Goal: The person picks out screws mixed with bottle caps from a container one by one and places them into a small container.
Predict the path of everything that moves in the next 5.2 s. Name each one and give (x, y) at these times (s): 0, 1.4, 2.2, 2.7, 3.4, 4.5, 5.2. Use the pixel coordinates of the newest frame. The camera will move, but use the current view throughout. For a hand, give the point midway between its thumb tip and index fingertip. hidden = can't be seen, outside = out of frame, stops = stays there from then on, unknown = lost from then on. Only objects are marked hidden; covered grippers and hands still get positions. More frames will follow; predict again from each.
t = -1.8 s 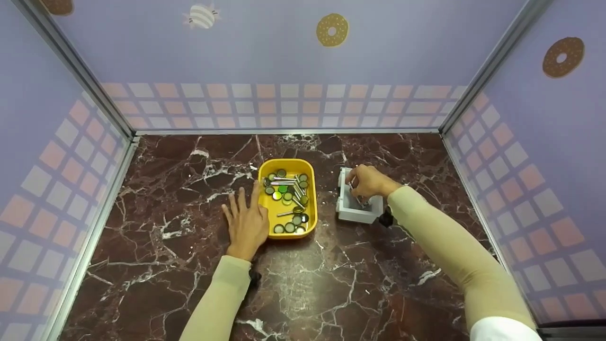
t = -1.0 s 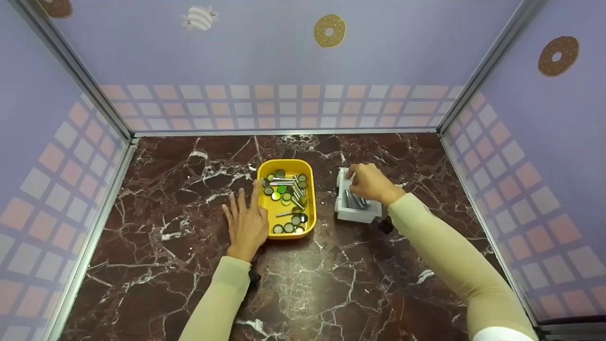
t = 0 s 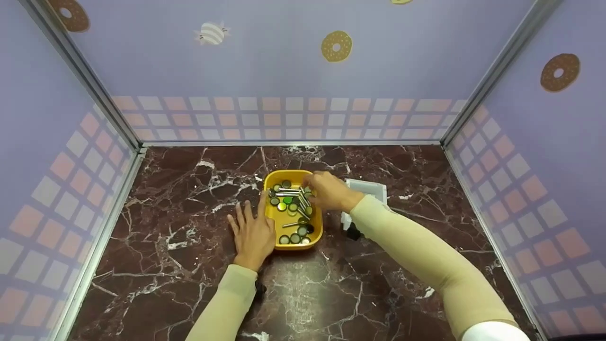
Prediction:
silver screw: (289, 190) hidden hidden (287, 196) (294, 197) (310, 198) (342, 204)
right hand: (303, 189) (280, 189) (280, 194) (283, 195) (286, 192) (307, 194) (337, 194)

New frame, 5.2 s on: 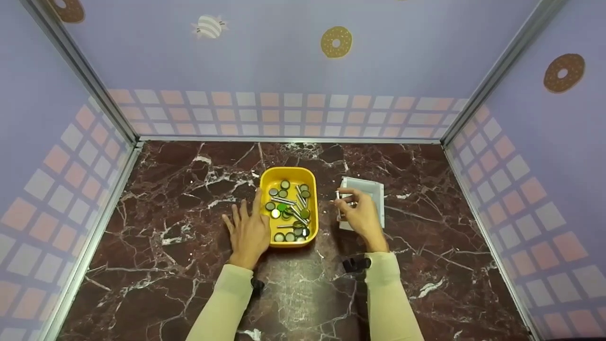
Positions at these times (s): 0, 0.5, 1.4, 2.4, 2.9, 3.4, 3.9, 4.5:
silver screw: (338, 203) (357, 199) (359, 199) hidden hidden hidden hidden hidden
right hand: (333, 192) (352, 191) (355, 193) (349, 190) (329, 190) (308, 191) (293, 189) (279, 192)

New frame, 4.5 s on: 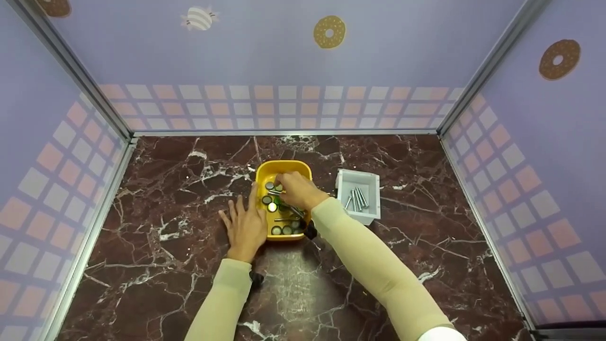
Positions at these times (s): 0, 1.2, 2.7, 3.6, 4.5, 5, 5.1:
silver screw: hidden hidden (290, 188) (303, 189) (328, 188) (342, 186) (344, 186)
right hand: (275, 186) (276, 188) (285, 188) (298, 187) (321, 185) (336, 184) (339, 184)

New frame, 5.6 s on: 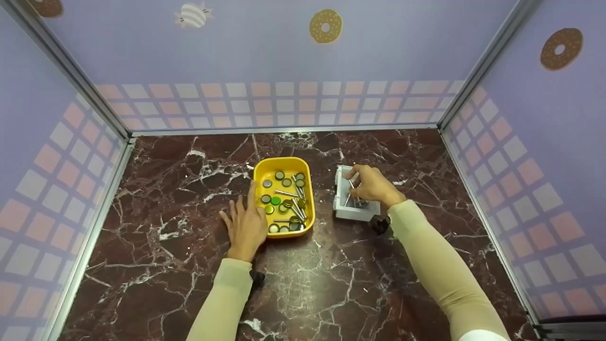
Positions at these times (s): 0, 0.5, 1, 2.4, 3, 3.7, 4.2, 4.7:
silver screw: (282, 221) (282, 221) (282, 221) hidden hidden hidden hidden (279, 203)
right hand: (345, 182) (350, 181) (340, 177) (278, 209) (280, 214) (281, 214) (276, 208) (278, 204)

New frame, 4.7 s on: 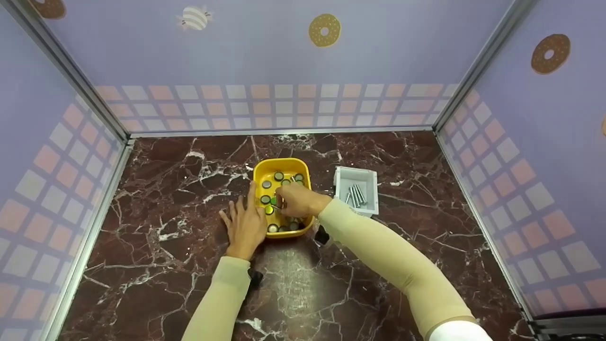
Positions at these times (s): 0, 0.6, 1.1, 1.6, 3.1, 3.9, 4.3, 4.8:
silver screw: (279, 204) (284, 203) (292, 197) (301, 193) (341, 182) (352, 194) (352, 199) hidden
right hand: (277, 204) (284, 202) (288, 196) (294, 191) (334, 177) (345, 180) stops

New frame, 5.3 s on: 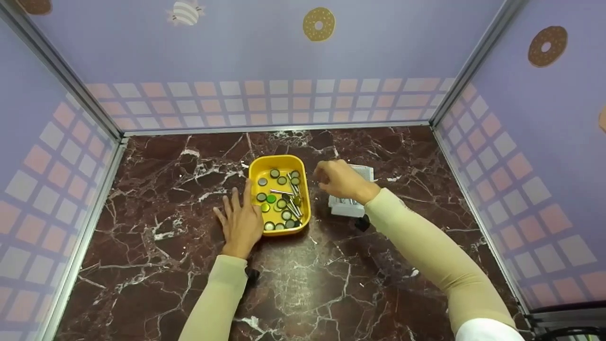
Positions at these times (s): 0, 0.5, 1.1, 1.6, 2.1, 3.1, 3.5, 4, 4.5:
silver screw: (292, 208) (292, 208) hidden hidden hidden hidden hidden (284, 198) (295, 195)
right hand: (315, 177) (292, 188) (286, 201) (285, 205) (280, 198) (280, 207) (278, 203) (279, 200) (291, 196)

